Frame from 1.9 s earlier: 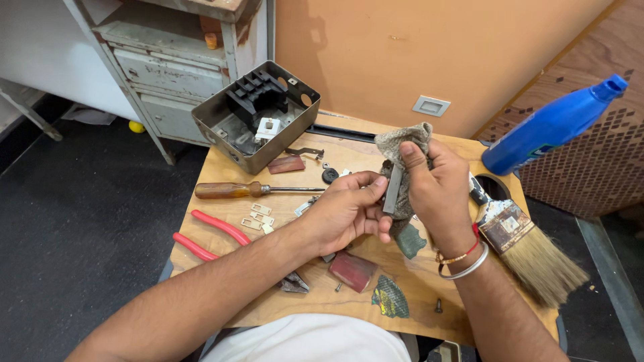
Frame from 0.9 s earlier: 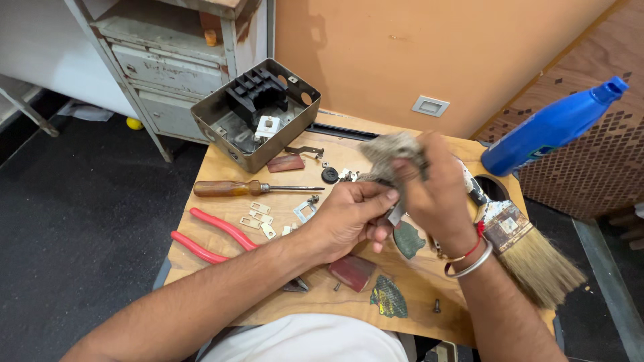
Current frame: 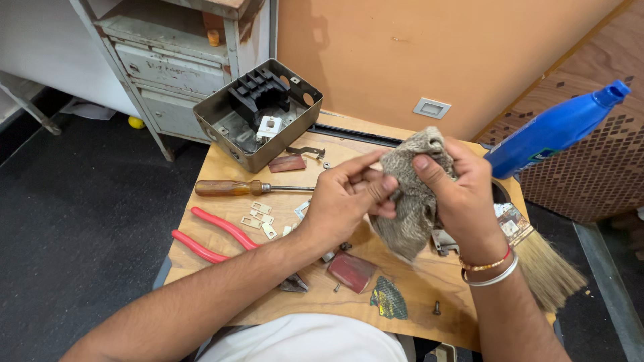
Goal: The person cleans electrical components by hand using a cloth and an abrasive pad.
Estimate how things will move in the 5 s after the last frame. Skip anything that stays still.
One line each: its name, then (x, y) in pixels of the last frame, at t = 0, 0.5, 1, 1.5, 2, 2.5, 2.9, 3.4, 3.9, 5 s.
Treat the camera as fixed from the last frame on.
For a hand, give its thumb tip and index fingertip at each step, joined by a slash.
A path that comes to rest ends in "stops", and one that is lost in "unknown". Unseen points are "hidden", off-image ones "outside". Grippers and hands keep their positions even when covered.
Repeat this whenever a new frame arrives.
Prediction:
small metal switch bar with bracket: (393, 179) (383, 177) (382, 191) (342, 156) (365, 175) (365, 190) (370, 192) (374, 202) (382, 215) (372, 214)
dirty grey-brown cloth: (411, 189) (406, 175) (413, 175) (425, 188) (452, 277) (451, 291) stops
dark green abrasive pad: (407, 239) (407, 239) (407, 239) (407, 239) (407, 239) (406, 235) (401, 235) (407, 176) (404, 184) (394, 216)
left hand: (388, 181)/(390, 154) (365, 161)/(392, 178) (370, 167)/(393, 176) (329, 136)/(358, 149) (360, 176)/(371, 172) (355, 171)/(384, 188) (365, 171)/(381, 185) (374, 194)/(385, 198) (381, 222)/(378, 213) (374, 230)/(366, 210)
right hand: (413, 162)/(410, 156) (399, 217)/(380, 199) (411, 240)/(392, 218) (434, 228)/(414, 217) (440, 302)/(456, 252) (408, 249)/(419, 227) (406, 233)/(416, 220) (414, 173)/(409, 157) (409, 181)/(400, 165) (392, 211)/(388, 197)

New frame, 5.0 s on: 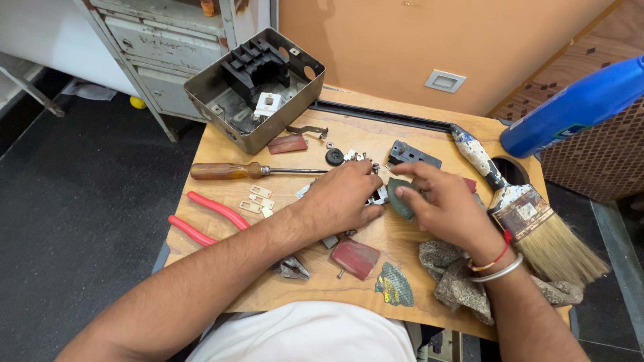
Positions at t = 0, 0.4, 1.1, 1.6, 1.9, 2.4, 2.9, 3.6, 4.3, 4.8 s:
right hand: (399, 193)/(395, 177) (400, 182)/(406, 179) (402, 176)/(411, 172) stops

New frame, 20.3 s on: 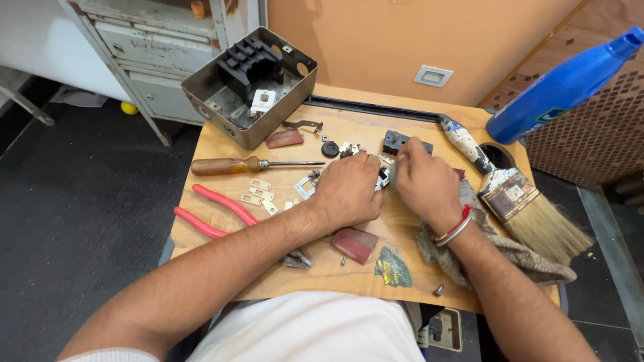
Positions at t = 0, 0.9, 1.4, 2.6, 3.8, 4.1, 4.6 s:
dark green abrasive pad: (393, 175) (392, 178) (390, 183) (394, 181) (394, 185) (393, 183) (388, 194)
right hand: (399, 159)/(402, 156) (400, 161)/(402, 158) (400, 160)/(400, 157) (400, 160)/(401, 158) (398, 165)/(401, 164) (397, 167)/(401, 166) (394, 171)/(398, 167)

